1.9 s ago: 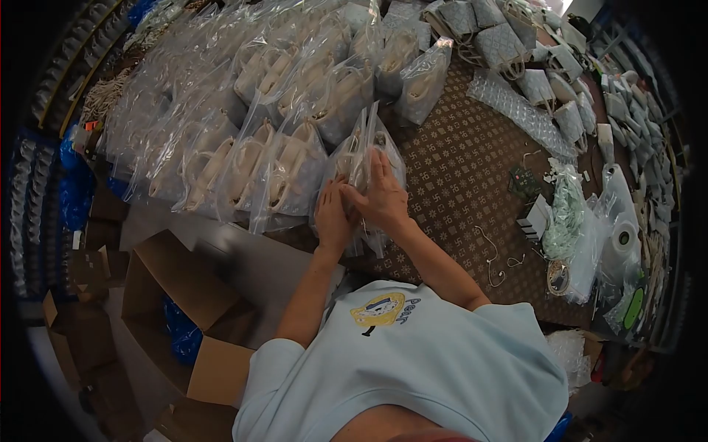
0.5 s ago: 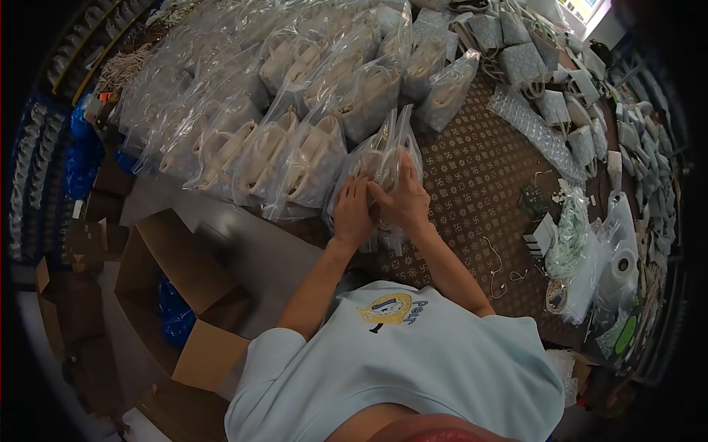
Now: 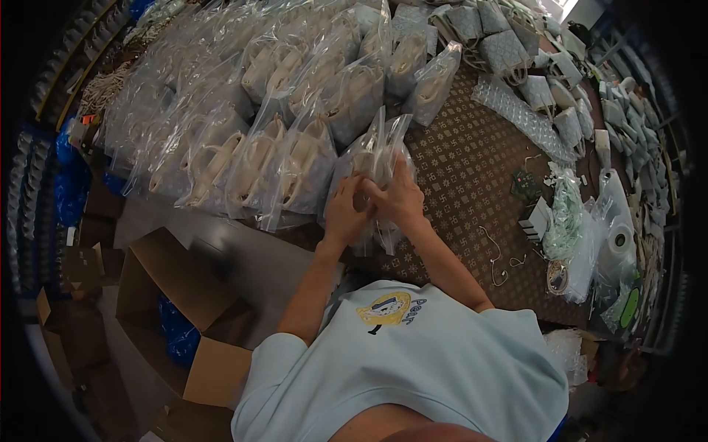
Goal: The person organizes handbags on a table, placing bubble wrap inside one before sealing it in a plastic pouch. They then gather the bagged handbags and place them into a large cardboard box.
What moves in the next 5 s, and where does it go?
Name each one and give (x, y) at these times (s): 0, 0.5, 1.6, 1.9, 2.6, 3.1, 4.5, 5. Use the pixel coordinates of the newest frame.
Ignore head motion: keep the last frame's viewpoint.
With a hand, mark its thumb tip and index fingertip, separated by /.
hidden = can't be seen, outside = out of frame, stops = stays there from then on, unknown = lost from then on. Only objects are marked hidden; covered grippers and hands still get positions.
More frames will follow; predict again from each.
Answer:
pair of handbags in clear pouches: (374, 177) (445, 187) (490, 197) stops
handbag in clear pouch: (433, 86) (433, 86) (440, 100) (471, 124) (472, 137) (475, 137) hidden hidden
large open cardboard box: (185, 318) (185, 318) (185, 318) (185, 318) (185, 318) (185, 318) (162, 328) (166, 315)
left hand: (372, 201)/(360, 176) (333, 224)/(332, 211) (312, 299)/(305, 296) (314, 306)/(307, 302) (313, 317)/(310, 314) (317, 323)/(319, 327) (203, 340)/(202, 350) (211, 340)/(218, 340)
right hand: (367, 183)/(399, 148) (487, 170)/(487, 168) (450, 106)/(457, 102) (480, 128)/(480, 124) (485, 136)/(485, 133) (483, 152)/(481, 145) (238, 321)/(234, 307) (227, 318)/(228, 306)

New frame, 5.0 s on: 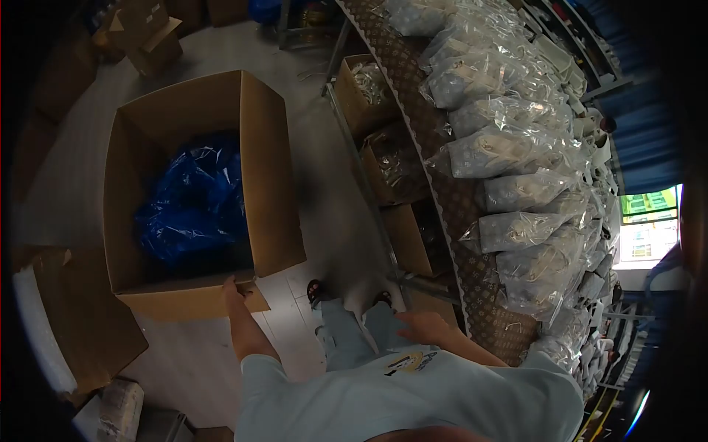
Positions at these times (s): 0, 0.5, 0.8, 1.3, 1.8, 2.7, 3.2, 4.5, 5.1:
handbag in clear pouch: (540, 296) (540, 296) (540, 296) (518, 277) (502, 272) stops
handbag in clear pouch: (539, 263) (539, 263) (539, 263) (534, 255) (516, 244) (491, 232) (489, 233) (499, 188) (499, 188)
large open cardboard box: (199, 193) (205, 196) (226, 199) stops
left hand: (229, 273)/(233, 278) (263, 298)/(252, 294) (402, 299)/(393, 281) (539, 281)/(544, 256) (535, 273)/(534, 256) (535, 273)/(535, 252) (535, 274)/(537, 259) (545, 295)/(544, 274) (327, 258)/(314, 252)
right hand: (399, 333)/(396, 316) (441, 337)/(440, 324) (559, 317)/(570, 314) (555, 281)/(561, 276) (564, 269)/(570, 262) (563, 274)/(564, 268) (565, 272)/(571, 267) (590, 296)/(597, 290) (520, 242)/(529, 226)

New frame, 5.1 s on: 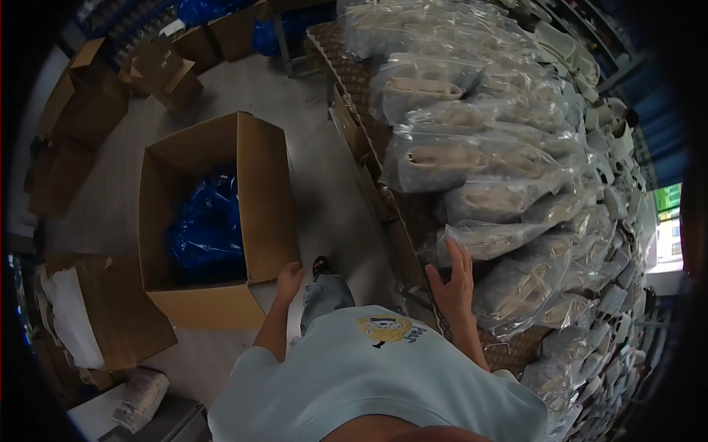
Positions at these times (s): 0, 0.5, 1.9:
large open cardboard box: (216, 215) (208, 205) (181, 182)
left hand: (300, 269)/(292, 264) (256, 233)/(239, 233) (177, 237)/(179, 246)
right hand: (441, 261)/(449, 243) (308, 208)/(312, 196) (216, 161)/(224, 155)

